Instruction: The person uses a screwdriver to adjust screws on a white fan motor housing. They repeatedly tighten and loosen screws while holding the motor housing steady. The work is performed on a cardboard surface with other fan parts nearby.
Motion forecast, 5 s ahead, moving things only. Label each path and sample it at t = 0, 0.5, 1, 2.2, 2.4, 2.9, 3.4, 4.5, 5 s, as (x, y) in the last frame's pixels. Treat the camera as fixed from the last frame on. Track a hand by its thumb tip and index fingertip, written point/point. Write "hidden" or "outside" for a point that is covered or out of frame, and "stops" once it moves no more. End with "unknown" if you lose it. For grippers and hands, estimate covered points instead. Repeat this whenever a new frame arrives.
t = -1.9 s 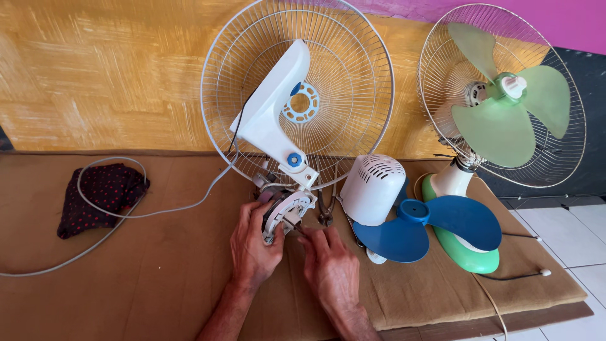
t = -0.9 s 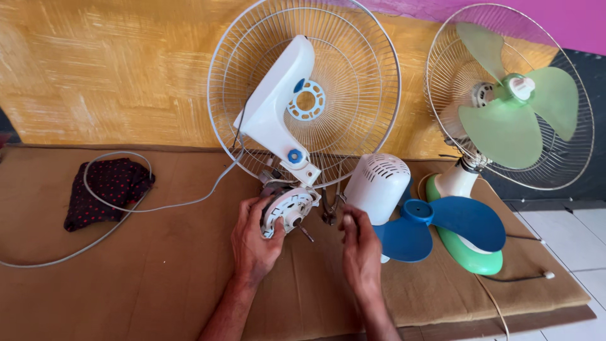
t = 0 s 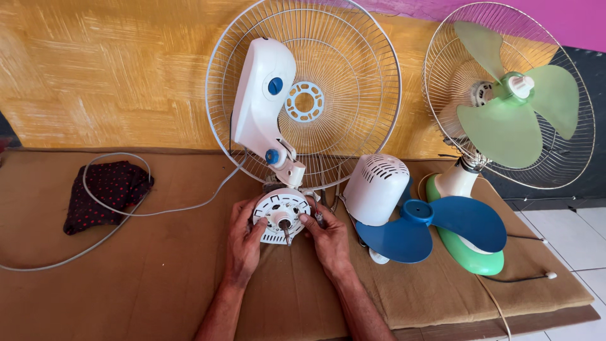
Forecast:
screwdriver: (316, 216) (318, 220) (314, 226) (306, 234) stops
left hand: (264, 219)/(263, 197) (272, 227)/(264, 199) (281, 224)/(270, 204) (288, 223)/(273, 193) (288, 224)/(273, 194) stops
right hand: (301, 217)/(304, 200) (302, 220)/(307, 201) (301, 227)/(302, 208) (307, 245)/(310, 230) (307, 242)/(310, 227) (305, 241)/(308, 228) (305, 241)/(308, 228) (306, 241)/(304, 231) (304, 242)/(307, 233)

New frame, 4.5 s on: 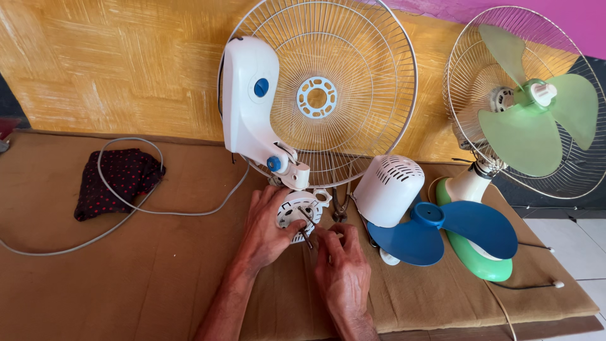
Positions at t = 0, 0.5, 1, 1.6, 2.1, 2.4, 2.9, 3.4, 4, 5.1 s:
right hand: (321, 239)/(319, 229) (319, 240)/(323, 231) (327, 236)/(331, 225) (330, 231)/(335, 230) (331, 229)/(333, 229) (332, 237)/(337, 227) (330, 234)/(335, 225) (330, 233)/(337, 227) (325, 232)/(332, 225) (326, 229)/(331, 218)

